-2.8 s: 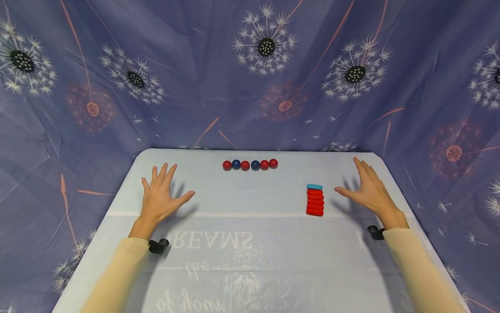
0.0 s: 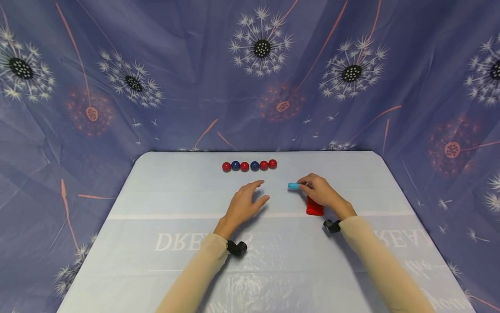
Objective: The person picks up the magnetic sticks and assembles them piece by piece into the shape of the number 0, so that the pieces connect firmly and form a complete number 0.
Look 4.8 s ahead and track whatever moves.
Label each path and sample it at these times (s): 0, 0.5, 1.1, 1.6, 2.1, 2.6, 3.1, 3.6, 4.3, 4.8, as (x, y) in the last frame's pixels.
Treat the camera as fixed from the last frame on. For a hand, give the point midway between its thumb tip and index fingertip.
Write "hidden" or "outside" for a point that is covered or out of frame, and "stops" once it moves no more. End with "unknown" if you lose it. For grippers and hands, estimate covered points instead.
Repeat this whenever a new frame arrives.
light blue magnetic stick: (295, 186) (274, 198) (268, 198) (263, 198) (251, 197) (253, 196) stops
left hand: (266, 190) (267, 190) (266, 199) (261, 199) (248, 198) (249, 198) (252, 195) stops
right hand: (300, 187) (277, 198) (271, 198) (267, 197) (256, 198) (257, 196) (259, 195) (259, 194) (268, 178) (275, 164)

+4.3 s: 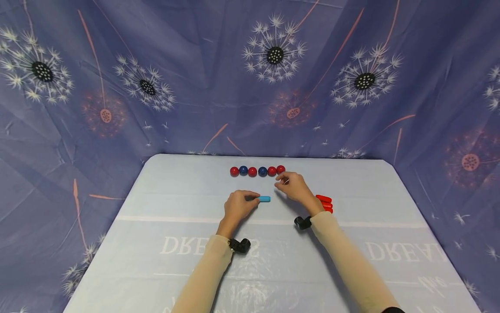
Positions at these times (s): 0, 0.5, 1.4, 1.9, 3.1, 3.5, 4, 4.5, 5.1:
red magnetic ball: (280, 170) (280, 170) (282, 170) (282, 172) (281, 193) (278, 196) (277, 198) stops
right hand: (277, 183) (284, 169) (283, 168) (283, 171) (282, 193) (279, 197) (277, 197) stops

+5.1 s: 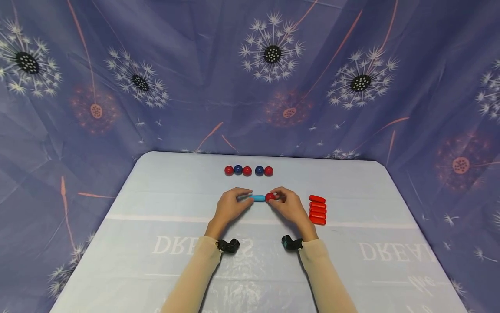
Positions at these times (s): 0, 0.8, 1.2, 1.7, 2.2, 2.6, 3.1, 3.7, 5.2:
red magnetic ball: (229, 170) (229, 170) (229, 170) (229, 171) (224, 174) (228, 183) (240, 190) (243, 196) (245, 196)
left hand: (252, 196) (228, 171) (230, 169) (229, 170) (223, 173) (228, 181) (239, 191) (243, 196) (243, 196)

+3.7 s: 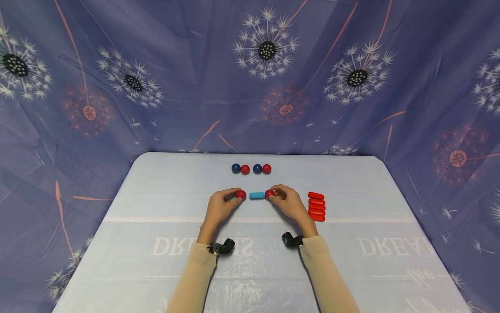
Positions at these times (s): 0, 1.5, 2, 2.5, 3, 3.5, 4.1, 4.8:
red magnetic stick: (316, 196) (316, 196) (316, 196) (316, 196) (316, 196) (315, 196) (314, 195) (298, 194)
right hand: (270, 195) (269, 195) (278, 194) (301, 190) (323, 191) (322, 196) (320, 195) (302, 196)

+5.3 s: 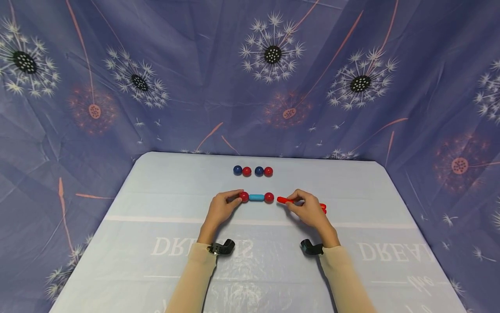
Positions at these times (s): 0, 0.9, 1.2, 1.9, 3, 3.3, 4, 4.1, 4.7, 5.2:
red magnetic stick: (284, 201) (266, 198) (261, 200) (252, 202) (249, 204) (247, 206) stops
right hand: (288, 204) (268, 202) (263, 203) (255, 206) (253, 209) (249, 211) (248, 209) (250, 207) (266, 182) (274, 169)

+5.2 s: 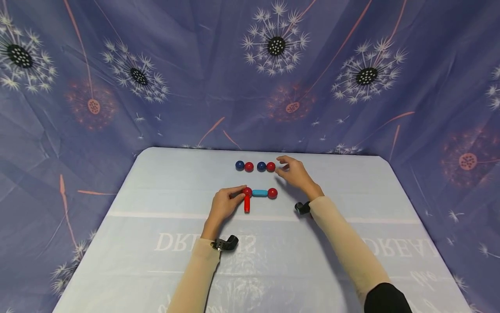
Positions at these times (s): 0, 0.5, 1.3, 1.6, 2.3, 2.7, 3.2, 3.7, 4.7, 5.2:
red magnetic ball: (270, 167) (270, 167) (271, 166) (271, 165) (281, 168) (281, 175) (278, 187) (270, 196) (253, 213) (251, 218)
right hand: (277, 165) (274, 164) (273, 166) (273, 166) (283, 167) (284, 176) (280, 189) (271, 198) (254, 215) (251, 220)

